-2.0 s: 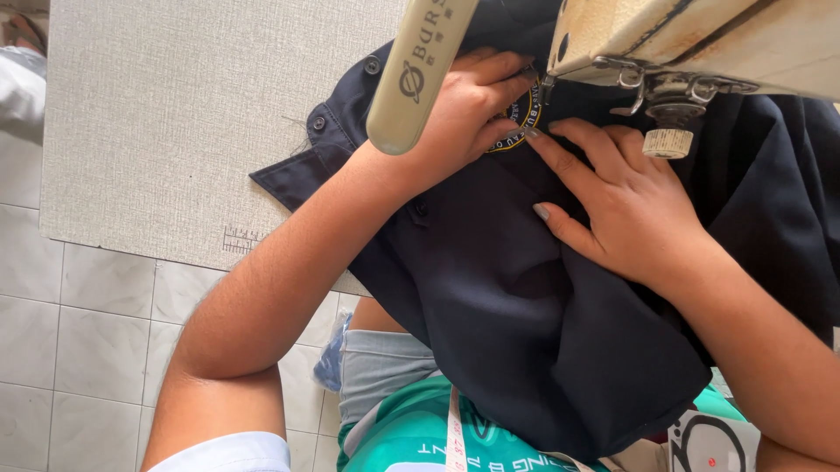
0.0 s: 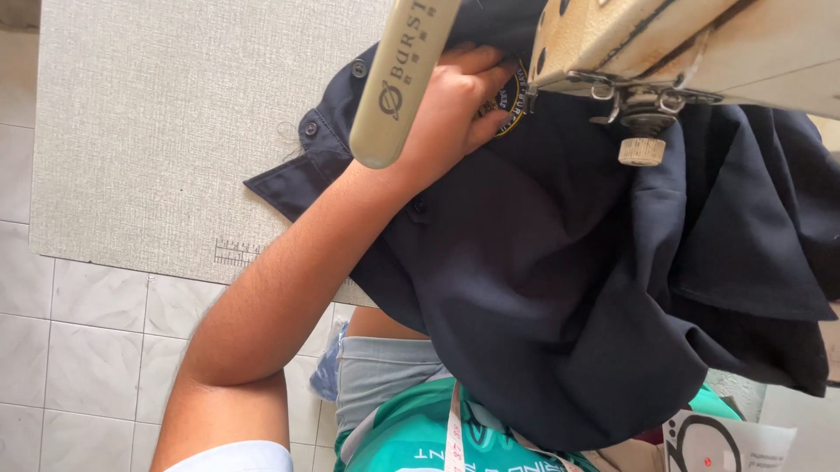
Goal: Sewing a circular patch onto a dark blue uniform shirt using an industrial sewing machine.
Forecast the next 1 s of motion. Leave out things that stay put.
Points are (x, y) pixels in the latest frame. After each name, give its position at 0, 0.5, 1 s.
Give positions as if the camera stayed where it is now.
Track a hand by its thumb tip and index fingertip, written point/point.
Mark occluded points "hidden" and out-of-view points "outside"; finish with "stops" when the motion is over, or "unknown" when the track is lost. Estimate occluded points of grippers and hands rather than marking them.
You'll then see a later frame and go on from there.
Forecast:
left hand: (505, 120)/(512, 69) (500, 115)/(507, 64) (498, 105)/(486, 103)

